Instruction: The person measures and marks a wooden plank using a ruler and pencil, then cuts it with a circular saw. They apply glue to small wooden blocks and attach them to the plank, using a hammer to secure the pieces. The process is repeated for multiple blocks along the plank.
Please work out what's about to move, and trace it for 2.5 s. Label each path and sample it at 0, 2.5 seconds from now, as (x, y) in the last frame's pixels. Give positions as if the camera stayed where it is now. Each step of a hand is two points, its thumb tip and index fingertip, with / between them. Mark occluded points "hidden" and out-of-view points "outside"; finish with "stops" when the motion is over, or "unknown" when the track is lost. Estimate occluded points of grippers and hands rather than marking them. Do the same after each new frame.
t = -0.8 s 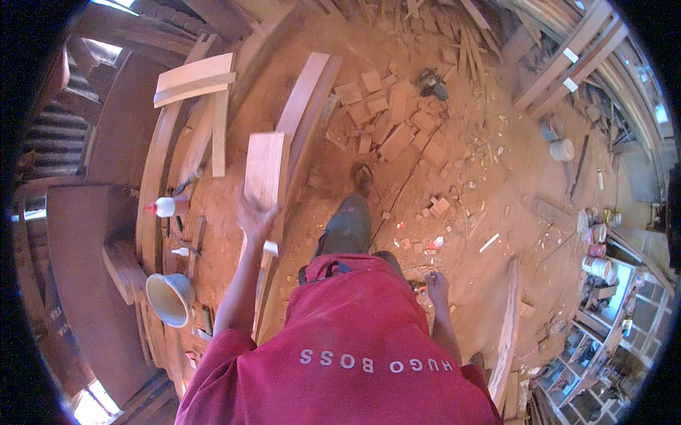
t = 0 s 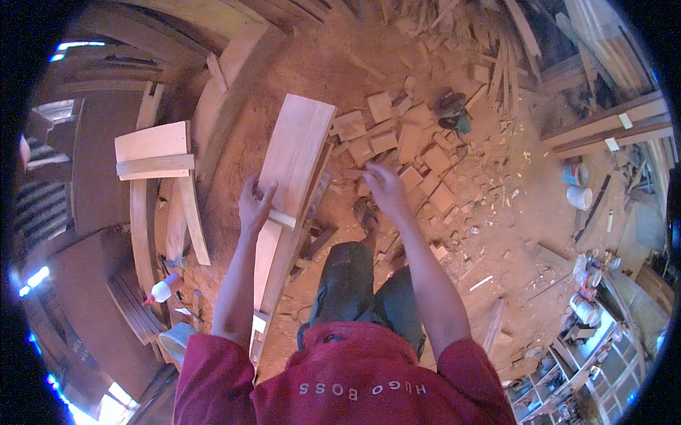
short wide wooden board: (295, 157) (308, 188)
blue circular saw: (452, 110) (438, 182)
left hand: (275, 183)/(256, 176) (256, 226)/(263, 228)
right hand: (367, 177)/(369, 169) (464, 201)/(466, 190)

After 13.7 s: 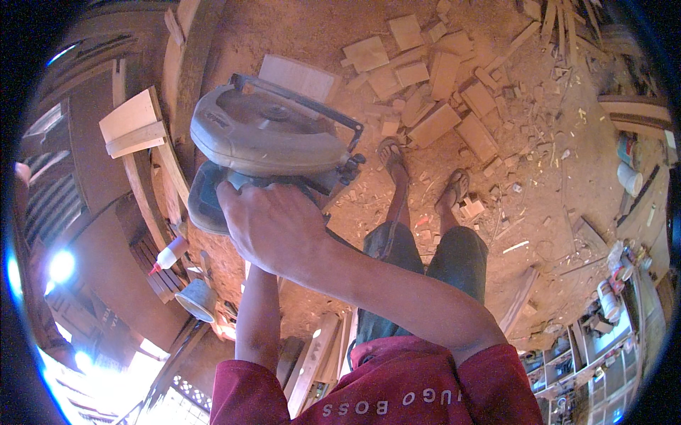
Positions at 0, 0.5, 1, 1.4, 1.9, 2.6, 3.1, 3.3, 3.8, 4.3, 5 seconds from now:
short wide wooden board: hidden hidden hidden (275, 200) (311, 239) (238, 224) (282, 170) (291, 150) (269, 164) stops
blue circular saw: (268, 149) (246, 138) outside (529, 25) (506, 27) (498, 34) stops
small wooden block: hidden (392, 135) (392, 135) (392, 135) (392, 135) (387, 137) (421, 130) (455, 132) (438, 297) (366, 342) (297, 345)
right hand: (236, 223)/(239, 203) (212, 207)/(214, 183) (354, 88)/(375, 34) (520, 29)/(526, 14) (491, 42)/(486, 34) (392, 136)/(384, 131) (427, 135)/(432, 136) (475, 139)/(460, 145) (428, 376)/(435, 330) (375, 379)/(370, 349) (304, 377)/(280, 369)

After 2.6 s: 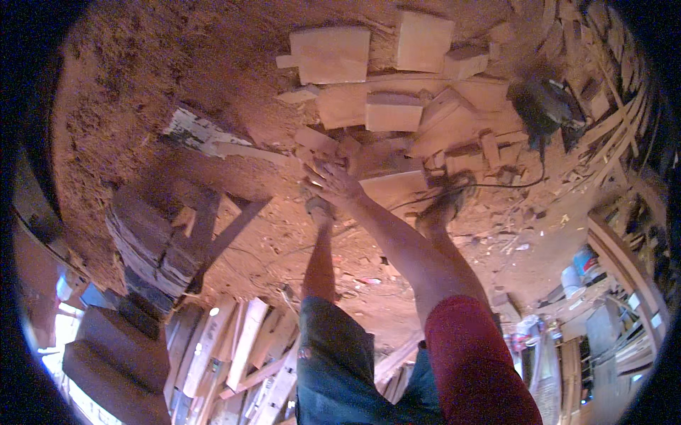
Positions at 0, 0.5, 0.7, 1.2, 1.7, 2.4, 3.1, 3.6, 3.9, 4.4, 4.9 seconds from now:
short wide wooden board: (117, 367) (141, 313) (144, 295) (124, 368) stops
small wooden block: (317, 177) (362, 229) (397, 356) outside outside (192, 368) (154, 316) (158, 316) (157, 315) (158, 321) (158, 322)
left hand: (140, 299)/(140, 285) (109, 316)/(115, 298) (107, 297)/(115, 279) outside/(183, 422) outside (187, 381)/(186, 372) (156, 327)/(152, 325) (158, 327)/(154, 324) (158, 328)/(155, 324) (162, 334)/(156, 332) (162, 336)/(156, 332)
right hand: (322, 187)/(313, 176) (363, 269)/(372, 252) (406, 420)/(390, 384) outside outside (202, 404)/(181, 396) (160, 364)/(154, 354) (140, 345)/(136, 334) (140, 342)/(138, 331) (145, 332)/(140, 323) (150, 324)/(148, 315)

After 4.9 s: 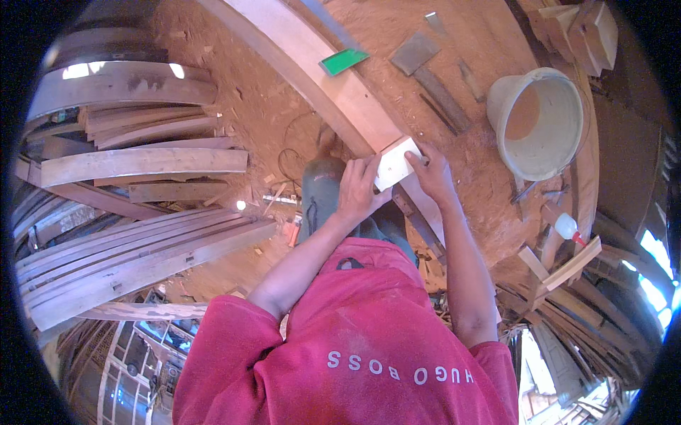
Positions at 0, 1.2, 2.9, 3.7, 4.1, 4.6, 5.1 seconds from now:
small wooden block: (396, 164) (372, 147) (376, 154) (392, 165) (330, 111) (395, 129) (370, 119)
white glue bottle with red nozzle: (566, 226) (566, 226) (566, 226) (566, 226) (566, 226) (564, 240) (496, 280)
left hand: (386, 189)/(380, 155) (378, 179)/(367, 148) (375, 184)/(369, 153) (390, 192)/(436, 148) (339, 137)/(381, 95) (420, 174)/(430, 137) (513, 262)/(526, 251)
right hand: (407, 154)/(413, 142) (422, 174)/(425, 164) (364, 110)/(363, 90) (433, 177)/(443, 173) (513, 209)/(524, 213) (558, 226)/(564, 230) (465, 270)/(499, 262)

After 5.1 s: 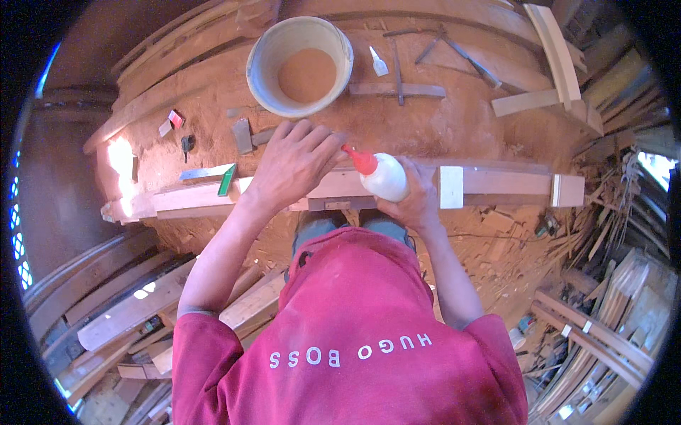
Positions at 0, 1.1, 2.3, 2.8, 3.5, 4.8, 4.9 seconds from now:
white glue bottle with red nozzle: (383, 176) (289, 215) (289, 216) (284, 225) (280, 216) (289, 239) (290, 240)
left hand: (335, 158)/(336, 138) (209, 220)/(212, 222) (228, 225)/(225, 228) (225, 227)/(223, 230) (225, 229)/(224, 232) (237, 228)/(236, 229) (237, 227)/(236, 229)
right hand: (381, 198)/(395, 159) (301, 229)/(322, 215) (293, 218)/(318, 220) (287, 226)/(312, 228) (291, 222)/(314, 214) (302, 251)/(320, 240) (302, 252)/(321, 240)

